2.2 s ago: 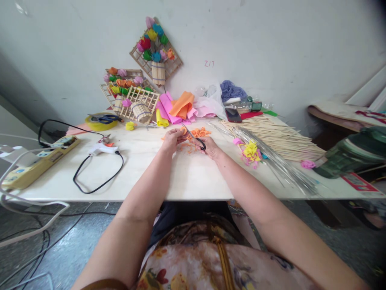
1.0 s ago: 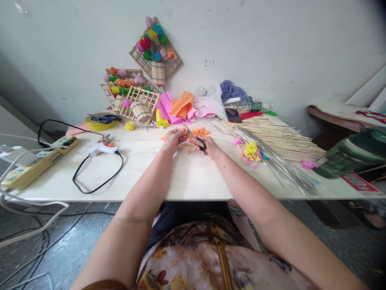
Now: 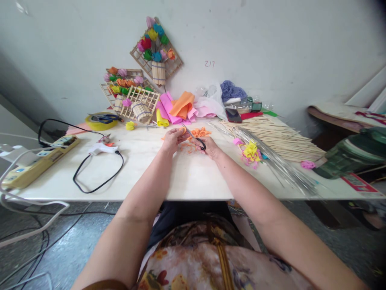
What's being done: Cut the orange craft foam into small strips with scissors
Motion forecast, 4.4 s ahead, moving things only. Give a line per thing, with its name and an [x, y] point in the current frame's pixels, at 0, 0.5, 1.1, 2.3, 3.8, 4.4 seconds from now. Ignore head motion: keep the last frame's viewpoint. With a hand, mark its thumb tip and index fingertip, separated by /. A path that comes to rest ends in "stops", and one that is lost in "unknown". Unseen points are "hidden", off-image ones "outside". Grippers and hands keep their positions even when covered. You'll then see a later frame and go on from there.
black-handled scissors: [195, 139] [196, 140] [195, 140] [202, 133] [206, 133] [208, 131]
small orange foam piece: [184, 130] [184, 131] [184, 131] hidden [170, 137] [170, 137]
right hand: [189, 140]/[194, 144] [190, 139]/[194, 144] [189, 140]/[193, 144] [196, 140]/[197, 136] [200, 136]/[201, 129] [201, 134]/[204, 129]

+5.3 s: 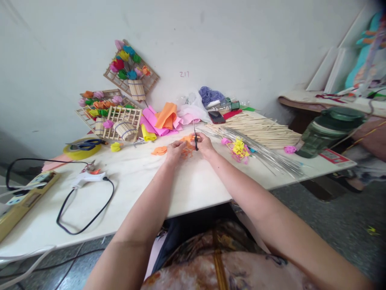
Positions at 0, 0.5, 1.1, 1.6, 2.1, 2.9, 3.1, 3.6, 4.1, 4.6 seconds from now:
black-handled scissors: [195, 139] [192, 138] [196, 136] [188, 143] [187, 144] stops
small orange foam piece: [184, 141] [173, 139] [182, 140] [175, 138] stops
left hand: [191, 140]/[187, 145] [177, 137]/[173, 144] [187, 137]/[185, 142] [178, 136]/[176, 140] [175, 137]/[173, 139] stops
right hand: [190, 142]/[192, 135] [186, 140]/[187, 138] [190, 136]/[192, 138] [182, 141]/[187, 147] [181, 145]/[186, 149] stops

